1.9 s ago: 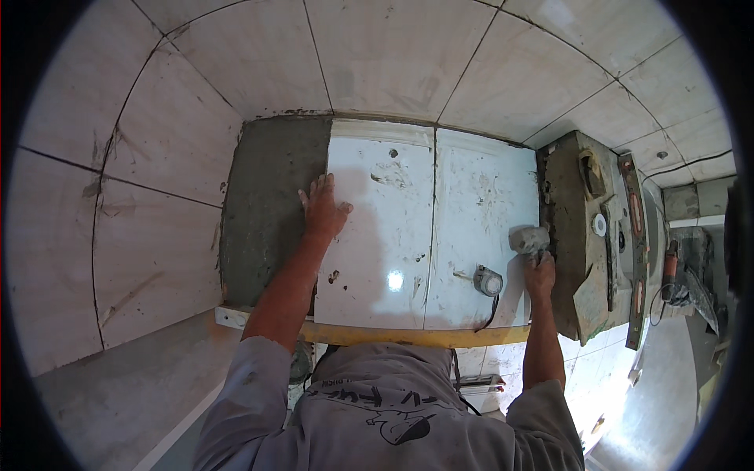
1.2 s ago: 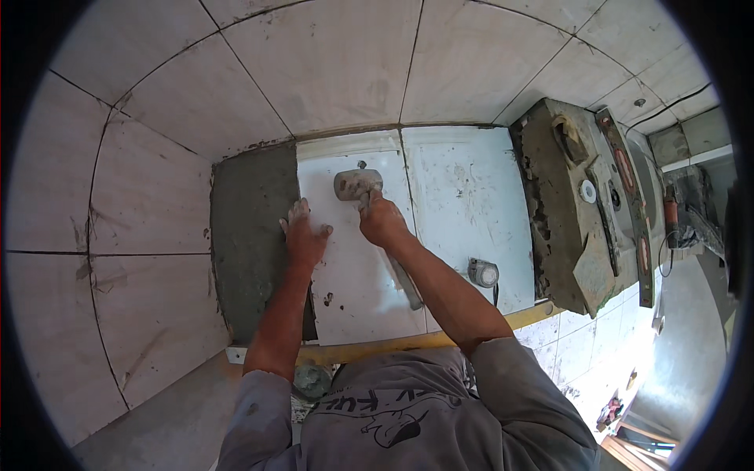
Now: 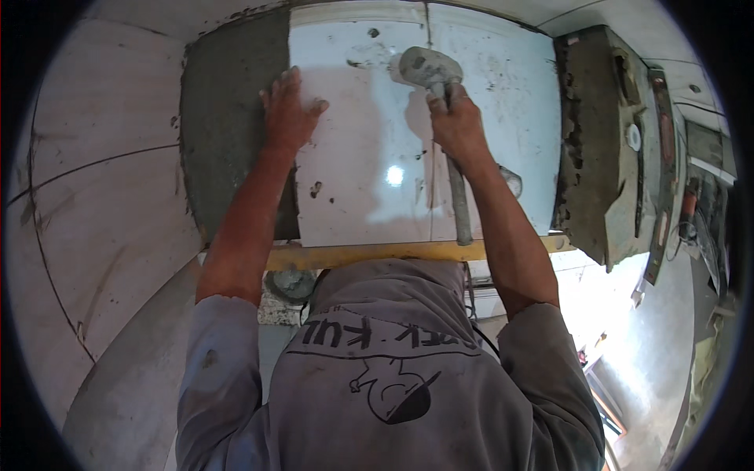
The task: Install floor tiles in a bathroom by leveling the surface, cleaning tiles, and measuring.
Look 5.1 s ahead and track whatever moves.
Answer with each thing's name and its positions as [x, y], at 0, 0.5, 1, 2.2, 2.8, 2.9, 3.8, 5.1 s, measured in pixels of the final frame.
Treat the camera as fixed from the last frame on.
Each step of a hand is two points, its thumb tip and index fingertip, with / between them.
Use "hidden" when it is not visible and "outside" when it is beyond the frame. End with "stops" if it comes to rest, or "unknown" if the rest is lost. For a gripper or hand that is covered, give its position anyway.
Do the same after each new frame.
rubber mallet: [442, 108] [443, 103] [410, 106] [399, 121] [414, 127] [415, 130] [507, 110] [548, 133]
right hand: [433, 98]/[446, 97] [440, 98]/[451, 96] [401, 95]/[418, 89] [390, 115]/[409, 104] [415, 117]/[403, 122] [414, 123]/[402, 129] [496, 112]/[503, 108] [475, 274]/[475, 281]

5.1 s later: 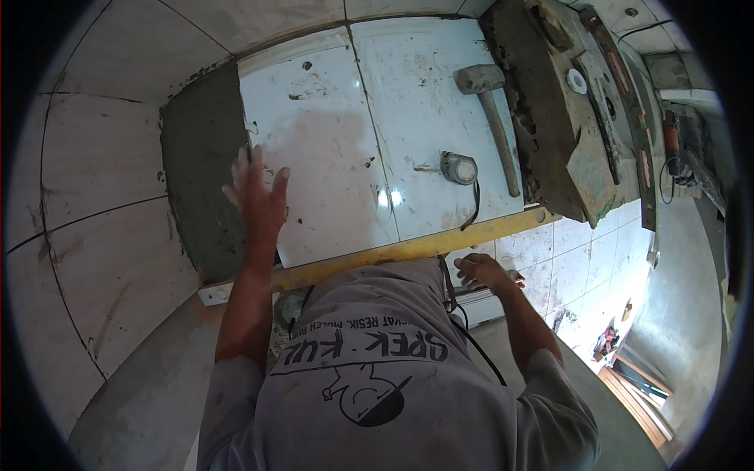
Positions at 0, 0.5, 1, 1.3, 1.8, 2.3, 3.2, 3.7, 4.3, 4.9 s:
long yellow spirit level: [383, 254] [382, 253] [337, 269] [339, 270] [351, 300] [412, 323] [616, 279] [583, 215] [572, 198] [571, 199]
left hand: [285, 173]/[258, 149] [280, 293]/[289, 301] [267, 286]/[281, 288] [260, 281]/[273, 277] [271, 299]/[280, 295] [309, 296]/[316, 296] [347, 268]/[346, 275] [397, 319]/[393, 319] [394, 333]/[388, 336] [395, 324]/[388, 321]
right hand: [459, 266]/[462, 274] [456, 237]/[449, 234] [465, 228]/[454, 226] [467, 227]/[454, 227] [473, 267]/[464, 265] [522, 315]/[514, 302] [583, 271]/[586, 267] [557, 219]/[556, 209] [557, 206]/[553, 195] [550, 250]/[550, 243]

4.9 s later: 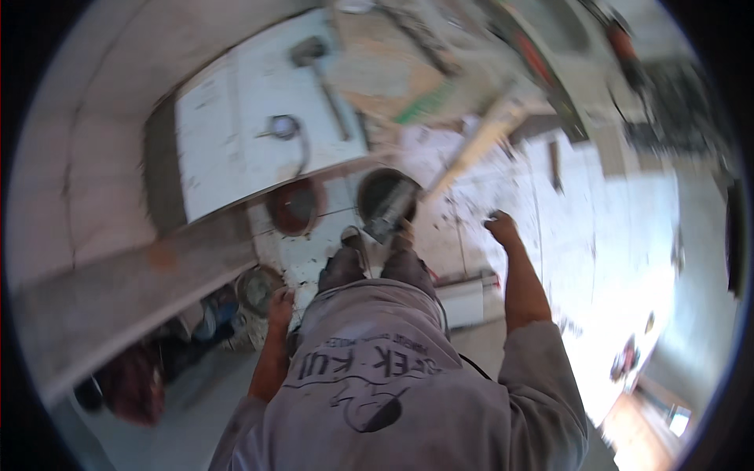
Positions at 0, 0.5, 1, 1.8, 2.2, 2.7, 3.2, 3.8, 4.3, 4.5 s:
left hand: [290, 292]/[289, 291] [291, 232]/[291, 228] [333, 236]/[333, 231] [432, 259]/[428, 249] [477, 269]/[472, 261] [547, 240]/[534, 233] [551, 202]/[546, 183] [647, 235]/[643, 226] [656, 247]/[650, 244] [672, 274]/[668, 272]
right hand: [486, 224]/[490, 217] [478, 360]/[480, 361] [366, 358]/[366, 359] [657, 372]/[660, 353] [657, 338]/[659, 332] [511, 296]/[511, 300] [555, 252]/[556, 250] [610, 326]/[605, 328] [569, 338]/[566, 340] [618, 333]/[614, 332]

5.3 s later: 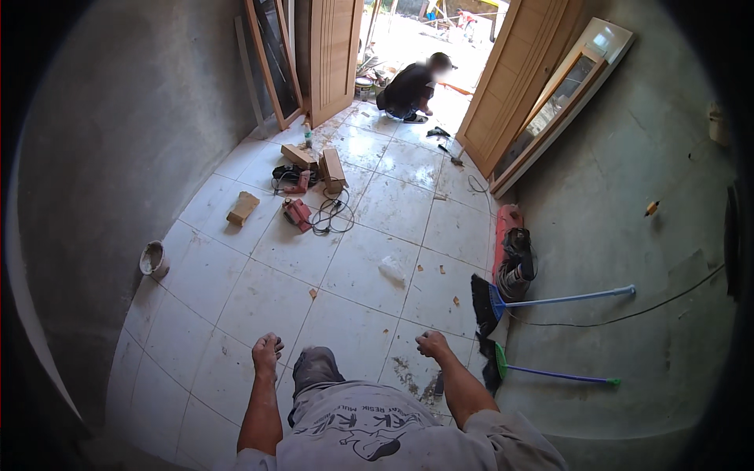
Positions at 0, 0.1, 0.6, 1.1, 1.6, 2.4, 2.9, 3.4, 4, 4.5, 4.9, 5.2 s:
left hand: [273, 336]/[275, 335] [277, 313]/[279, 315] [301, 159]/[303, 163] [357, 119]/[359, 124] [374, 74]/[375, 77] [375, 55]/[376, 58] [375, 43]/[376, 46] [376, 49]/[376, 52] [405, 46]/[406, 49] [421, 45]/[421, 48] [432, 40]/[432, 42] [439, 41]/[438, 44]
right hand: [418, 342]/[420, 347] [404, 320]/[407, 325] [417, 288]/[420, 293] [430, 169]/[431, 174] [415, 114]/[417, 120] [399, 61]/[400, 65] [381, 51]/[381, 54] [392, 50]/[392, 53] [412, 49]/[411, 52] [427, 51]/[425, 53] [444, 48]/[443, 49] [453, 51]/[452, 52]

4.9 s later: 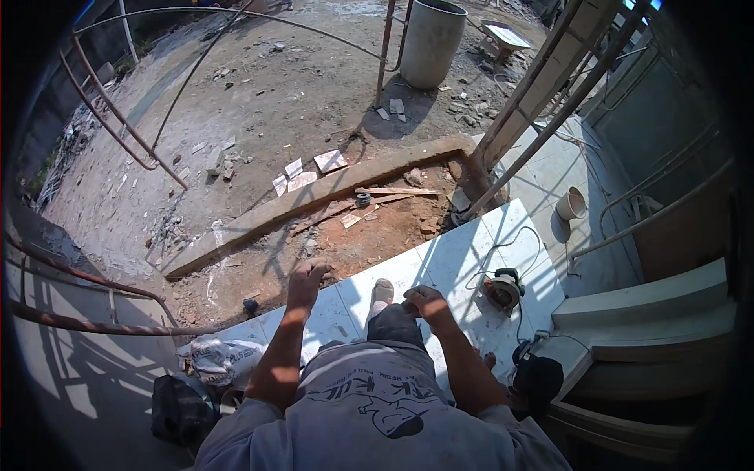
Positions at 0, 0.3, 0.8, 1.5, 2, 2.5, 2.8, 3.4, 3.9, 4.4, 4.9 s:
left hand: [322, 267]/[326, 266] [326, 205]/[328, 210] [367, 123]/[368, 128] [431, 41]/[431, 46] [448, 40]/[448, 45] [473, 39]/[472, 43] [489, 34]/[490, 37] [486, 32]/[486, 35] [511, 31]/[510, 33] [508, 37]/[506, 39] [514, 42]/[511, 41]
right hand: [409, 294]/[406, 298] [412, 220]/[411, 226] [411, 118]/[409, 125] [453, 68]/[451, 72] [475, 49]/[473, 53] [493, 52]/[491, 54] [506, 61]/[505, 63] [507, 38]/[508, 41] [534, 63]/[534, 64] [540, 55]/[541, 57] [527, 49]/[527, 50]

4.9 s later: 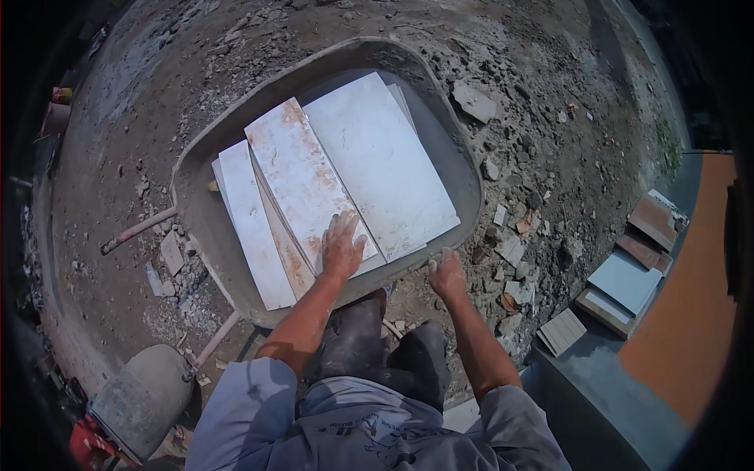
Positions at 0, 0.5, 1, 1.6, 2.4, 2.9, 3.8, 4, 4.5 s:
large white tile: [379, 165] [379, 164] [380, 162] [369, 159] [294, 211] [281, 220] stops
wet white tile with tan stain: hidden hidden hidden [362, 171] [362, 171] [362, 171] [381, 175] [368, 175] [374, 170]
left hand: [362, 238]/[356, 217] [369, 214]/[356, 188] [369, 210]/[350, 189] [369, 204]/[384, 211] [260, 249]/[280, 255] [248, 256]/[250, 258] [340, 287]/[342, 289] [330, 288]/[337, 291] [350, 284]/[355, 282]
right hand: [433, 263]/[443, 253] [443, 165]/[442, 174] [427, 173]/[438, 176] [412, 174]/[423, 172] [338, 229]/[354, 233] [321, 237]/[334, 236] [422, 223]/[431, 228] [409, 225]/[419, 228] [414, 230]/[424, 231]

